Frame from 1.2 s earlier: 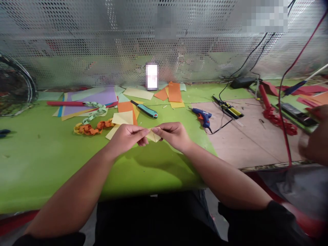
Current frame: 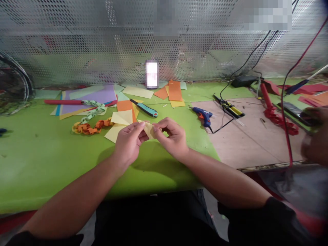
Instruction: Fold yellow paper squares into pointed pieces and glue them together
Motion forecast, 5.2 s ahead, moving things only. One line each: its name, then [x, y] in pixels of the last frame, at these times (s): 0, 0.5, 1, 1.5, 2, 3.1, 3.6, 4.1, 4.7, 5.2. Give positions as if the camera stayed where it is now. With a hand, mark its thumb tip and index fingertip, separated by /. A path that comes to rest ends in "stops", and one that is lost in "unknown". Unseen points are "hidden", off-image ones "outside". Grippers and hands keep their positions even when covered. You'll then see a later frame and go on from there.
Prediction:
folded pale yellow paper square: [148, 129] [149, 131] [150, 131] [151, 134] [151, 138] [147, 134] [143, 129] [146, 125] [146, 125] [142, 126]
left hand: [146, 123]/[148, 124] [148, 126]/[147, 123] [150, 127]/[149, 125] [149, 127]/[149, 128] [149, 130]/[151, 129] [144, 127]/[147, 126] [136, 115]/[136, 117] [151, 127]/[150, 126] [148, 123]/[145, 131] [142, 119]/[144, 121]
right hand: [155, 128]/[155, 130] [155, 129]/[158, 131] [154, 130]/[155, 134] [153, 131]/[153, 134] [152, 131]/[153, 135] [150, 137]/[152, 137] [148, 133]/[148, 130] [153, 127]/[152, 125] [154, 129]/[148, 125] [151, 133]/[145, 126]

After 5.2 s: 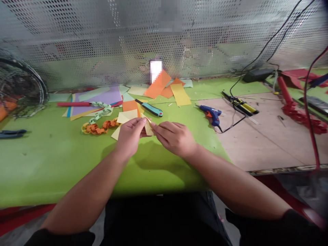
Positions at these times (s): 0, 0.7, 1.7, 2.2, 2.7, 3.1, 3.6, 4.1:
folded pale yellow paper square: [148, 126] [148, 128] [146, 122] stops
left hand: [147, 119]/[149, 121] [146, 118]/[147, 121] [154, 124]/[154, 125] [150, 120]/[151, 123] [152, 123]/[152, 123] [155, 124]/[154, 125] [156, 123]/[155, 124] [156, 124]/[154, 126]
right hand: [157, 133]/[150, 126] [156, 130]/[154, 126] [159, 131]/[152, 124] [162, 136]/[149, 125] [165, 128]/[153, 124] [159, 130]/[157, 131] [157, 125]/[160, 130] [156, 125]/[157, 129]

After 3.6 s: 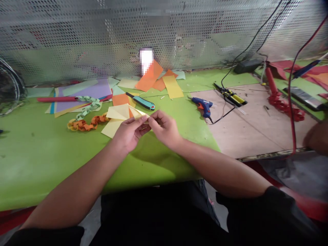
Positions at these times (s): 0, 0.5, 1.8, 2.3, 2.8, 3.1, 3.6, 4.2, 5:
folded pale yellow paper square: [137, 114] [138, 114] [147, 121] [148, 121] [149, 121] [149, 121] [151, 121] [147, 116] [151, 118]
left hand: [147, 116]/[146, 117] [146, 117]/[144, 119] [155, 130]/[152, 130] [156, 131]/[153, 132] [155, 130]/[151, 133] [149, 127]/[149, 131] [146, 129]/[153, 126] [151, 125]/[151, 126] [154, 126]/[152, 129]
right hand: [148, 118]/[151, 123] [145, 118]/[148, 122] [148, 118]/[149, 122] [149, 116]/[150, 117] [150, 115]/[151, 117] [155, 116]/[152, 119] [156, 114]/[153, 117] [160, 106]/[155, 109] [156, 111]/[153, 112]

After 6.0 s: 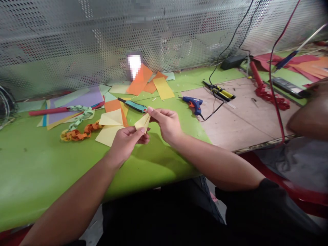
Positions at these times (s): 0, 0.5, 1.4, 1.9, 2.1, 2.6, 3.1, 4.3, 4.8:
folded pale yellow paper square: [143, 122] [143, 120] [137, 116] [139, 116] [139, 117] [139, 117] [138, 120] [134, 134] [137, 125]
left hand: [146, 129]/[147, 130] [146, 128]/[148, 130] [141, 125]/[144, 130] [144, 127]/[144, 130] [143, 127]/[144, 129] [143, 127]/[144, 130] [138, 127]/[140, 131] [135, 136]/[133, 135] [137, 128]/[137, 127]
right hand: [149, 108]/[149, 115] [148, 107]/[147, 113] [139, 119]/[140, 126] [140, 119]/[141, 125] [139, 119]/[141, 126] [140, 118]/[143, 123] [146, 113]/[149, 117] [139, 140]/[133, 140] [140, 132]/[138, 132]

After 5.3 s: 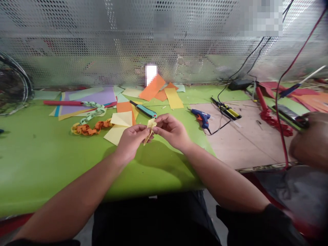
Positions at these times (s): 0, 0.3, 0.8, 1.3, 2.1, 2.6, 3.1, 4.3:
folded pale yellow paper square: [151, 128] [152, 129] [154, 130] [153, 131] [154, 132] [154, 137] [148, 124] [153, 130]
left hand: [152, 129]/[150, 130] [153, 131]/[151, 132] [155, 131]/[152, 132] [155, 132]/[151, 134] [155, 133]/[151, 136] [159, 141]/[157, 140] [151, 127]/[148, 126] [154, 134]/[152, 140]
right hand: [154, 130]/[156, 122] [155, 130]/[156, 127] [156, 129]/[161, 122] [156, 130]/[160, 124] [155, 130]/[156, 130] [153, 134]/[151, 133] [156, 125]/[155, 124] [157, 129]/[155, 132]

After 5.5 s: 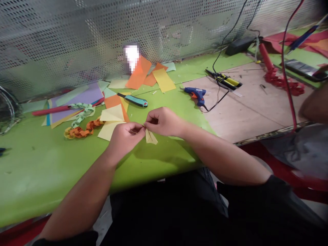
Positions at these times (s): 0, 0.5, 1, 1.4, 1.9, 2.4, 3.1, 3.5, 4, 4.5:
folded pale yellow paper square: [150, 135] [150, 134] [150, 136] [149, 136] [149, 134] [149, 134] [144, 123] [139, 120] [136, 120] [136, 119]
left hand: [147, 131]/[146, 131] [146, 129]/[145, 130] [148, 131]/[148, 128] [147, 132]/[146, 129] [147, 133]/[147, 129] [147, 132]/[147, 134] [143, 123]/[146, 121] [140, 120]/[142, 124] [136, 120]/[140, 114] [131, 120]/[135, 115]
right hand: [147, 126]/[150, 128] [147, 123]/[149, 125] [147, 123]/[150, 126] [147, 123]/[150, 125] [148, 122]/[150, 124] [149, 121]/[151, 123] [145, 109]/[150, 114] [140, 121]/[140, 116] [139, 116]/[142, 117] [143, 116]/[138, 114]

